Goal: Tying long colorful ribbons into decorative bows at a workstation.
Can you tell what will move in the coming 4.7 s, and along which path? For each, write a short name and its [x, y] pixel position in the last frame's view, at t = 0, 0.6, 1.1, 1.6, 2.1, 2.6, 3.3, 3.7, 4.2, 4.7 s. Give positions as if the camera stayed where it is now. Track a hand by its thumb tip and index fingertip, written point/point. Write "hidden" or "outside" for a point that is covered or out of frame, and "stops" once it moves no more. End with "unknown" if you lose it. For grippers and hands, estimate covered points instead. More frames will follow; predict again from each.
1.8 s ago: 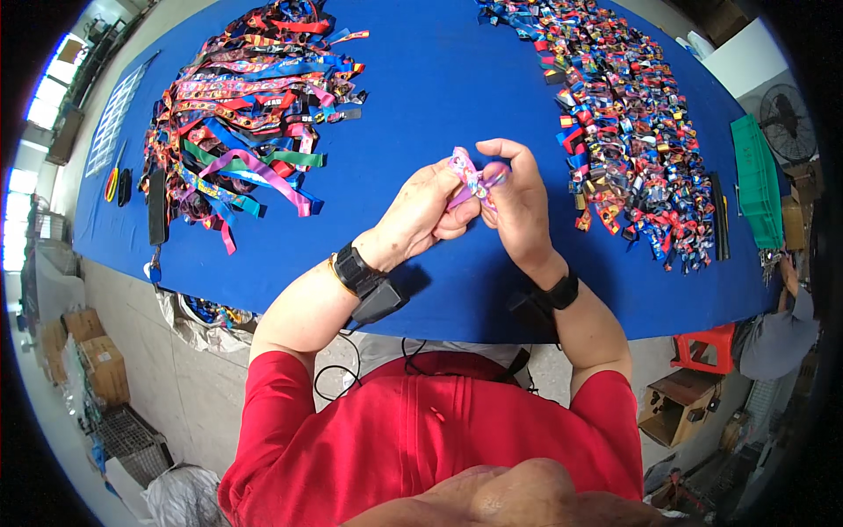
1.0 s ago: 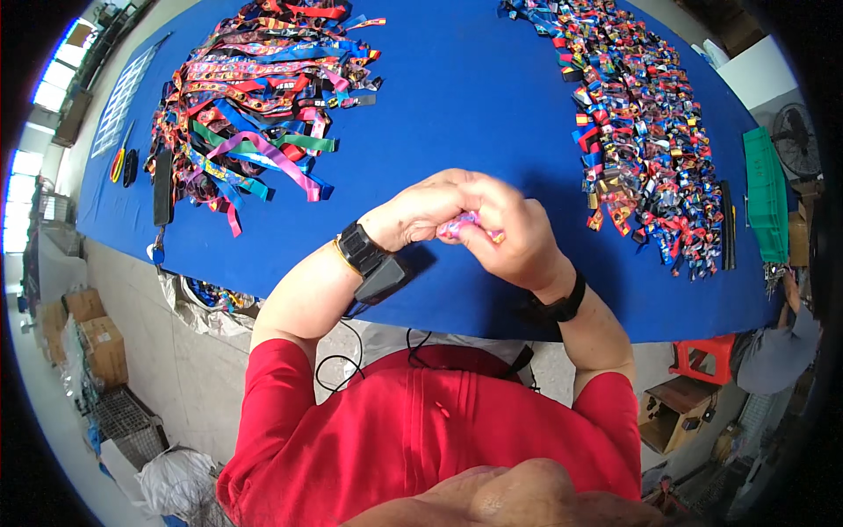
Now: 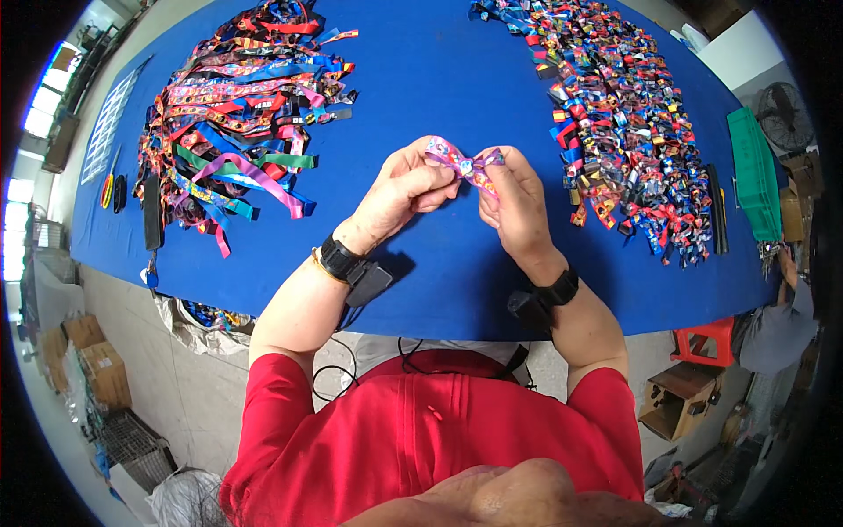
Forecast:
pink patterned ribbon bow: [465, 167] [467, 176] [460, 173] [463, 176] [455, 180] [462, 176] [458, 177] [456, 180] [462, 181] [462, 184]
left hand: [448, 158]/[457, 163] [457, 169]/[458, 172] [452, 168]/[457, 171] [462, 171]/[458, 157] [460, 177]/[457, 175] [454, 164]/[454, 148] [422, 164]/[439, 161] [432, 183]/[449, 179] [433, 192]/[456, 181] [431, 190]/[453, 180]
right hand: [493, 159]/[481, 167] [482, 158]/[476, 164] [495, 156]/[482, 159] [475, 172]/[471, 166] [470, 176]/[466, 171] [477, 161]/[478, 163] [489, 163]/[486, 166] [475, 181]/[469, 181] stops

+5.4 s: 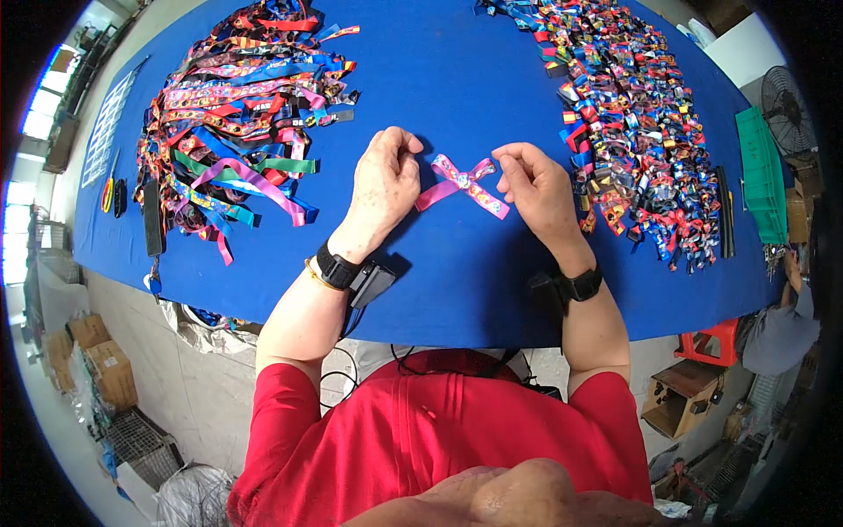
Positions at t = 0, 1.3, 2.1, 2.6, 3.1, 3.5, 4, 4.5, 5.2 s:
left hand: [406, 155]/[412, 148] [415, 175]/[434, 167] [432, 183]/[457, 176] [434, 189]/[459, 180] [435, 193]/[461, 181] [435, 193]/[459, 182] [436, 194]/[458, 183] [437, 193]/[458, 182] [435, 169]/[430, 153]
right hand: [505, 158]/[498, 158] [481, 191]/[469, 185] [478, 192]/[471, 186] [489, 180]/[479, 169] [489, 182]/[477, 171] [491, 176]/[483, 167] [481, 184]/[470, 174] [477, 190]/[470, 183] [492, 172]/[495, 174]

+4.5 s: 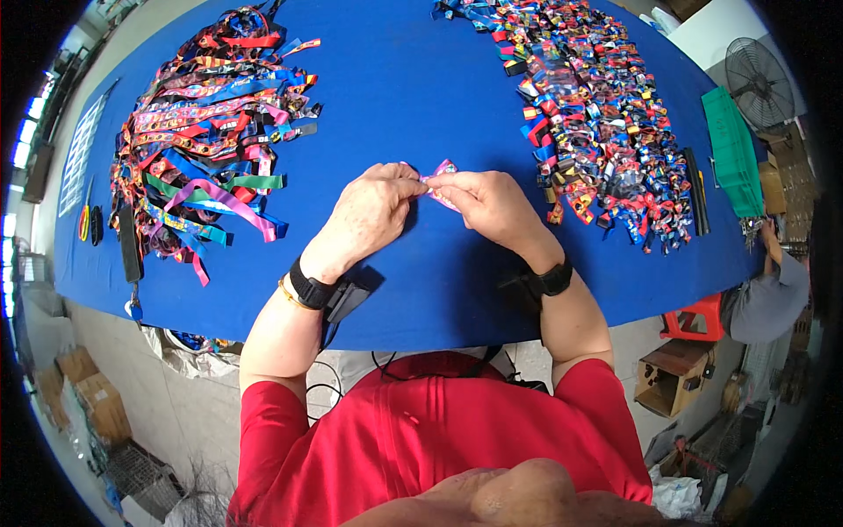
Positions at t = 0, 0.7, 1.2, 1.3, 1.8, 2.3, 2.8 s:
pink patterned ribbon bow: [429, 184] [421, 192] [421, 193] [420, 193] [447, 144] [452, 144] [456, 138]
left hand: [401, 198]/[421, 186] [398, 175]/[392, 160] [405, 188]/[396, 163] [406, 186]/[394, 158] [404, 174]/[386, 148] [404, 178]/[390, 154] [406, 177]/[393, 153]
right hand: [440, 192]/[434, 187] [454, 174]/[458, 175] [447, 183]/[456, 181] [447, 181]/[456, 179] [479, 142]/[484, 140] [483, 140]/[487, 139] [490, 133]/[493, 133]

